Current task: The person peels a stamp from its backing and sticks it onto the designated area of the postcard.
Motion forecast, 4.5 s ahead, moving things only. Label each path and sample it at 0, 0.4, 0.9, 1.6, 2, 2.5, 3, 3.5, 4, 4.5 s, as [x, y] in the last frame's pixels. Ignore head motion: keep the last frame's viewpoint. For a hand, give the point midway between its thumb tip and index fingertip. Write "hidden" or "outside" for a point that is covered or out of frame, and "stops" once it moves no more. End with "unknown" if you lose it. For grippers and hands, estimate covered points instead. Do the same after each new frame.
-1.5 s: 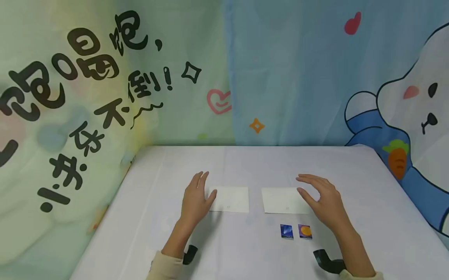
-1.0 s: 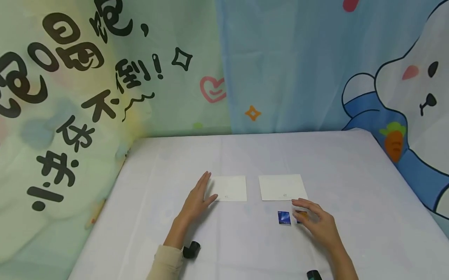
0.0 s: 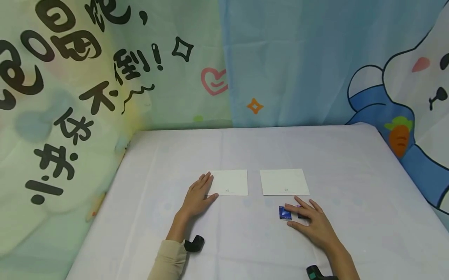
blue stamp: [285, 212] [285, 212] [285, 212] [285, 212] [285, 214] [285, 214] [285, 213] [284, 211] [276, 203] [263, 208]
right hand: [292, 211] [293, 211] [292, 212] [292, 212] [292, 213] [292, 213] [292, 212] [293, 207] [283, 203] [274, 203]

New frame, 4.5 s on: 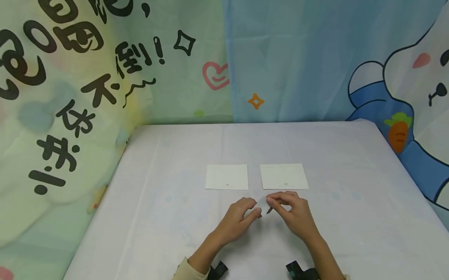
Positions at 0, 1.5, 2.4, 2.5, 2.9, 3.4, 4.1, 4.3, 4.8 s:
right hand: [274, 197] [273, 199] [267, 203] [267, 203] [265, 202] [265, 199] [268, 204] stops

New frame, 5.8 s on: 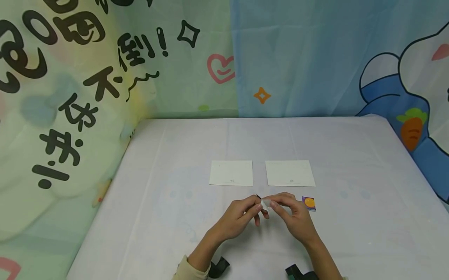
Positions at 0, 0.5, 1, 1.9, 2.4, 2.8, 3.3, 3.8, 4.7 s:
white stamp backing paper: [267, 203] [269, 200] [272, 199] [277, 198] [285, 197] [285, 206] stops
right hand: [275, 199] [279, 197] [284, 195] [289, 193] [297, 194] [297, 196] [295, 198] [298, 200] [299, 200]

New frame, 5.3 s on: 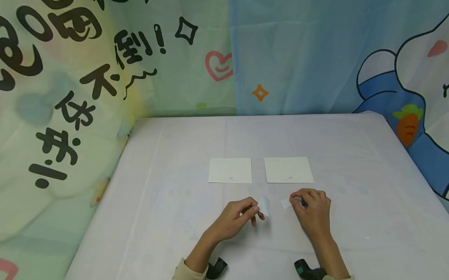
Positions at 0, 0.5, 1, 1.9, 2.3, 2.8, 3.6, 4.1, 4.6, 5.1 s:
blue stamp: [264, 206] [263, 206] [263, 206] [259, 206] [259, 207] [255, 204] [249, 187] [245, 161] [245, 165] [245, 165]
left hand: [267, 208] [266, 208] [266, 208] [257, 197] [259, 197] [256, 197] [251, 180] [247, 158] stops
right hand: [298, 195] [287, 192] [277, 200] [272, 208] [272, 210] [269, 207] [263, 191] [258, 166] stops

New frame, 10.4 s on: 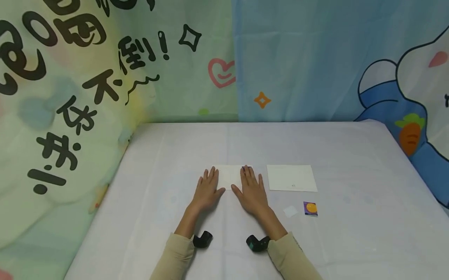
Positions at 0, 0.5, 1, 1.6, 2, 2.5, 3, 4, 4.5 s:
right hand: [246, 175] [245, 174] [246, 171] [249, 178] [249, 178] [252, 179] [292, 190] [317, 207] [316, 209]

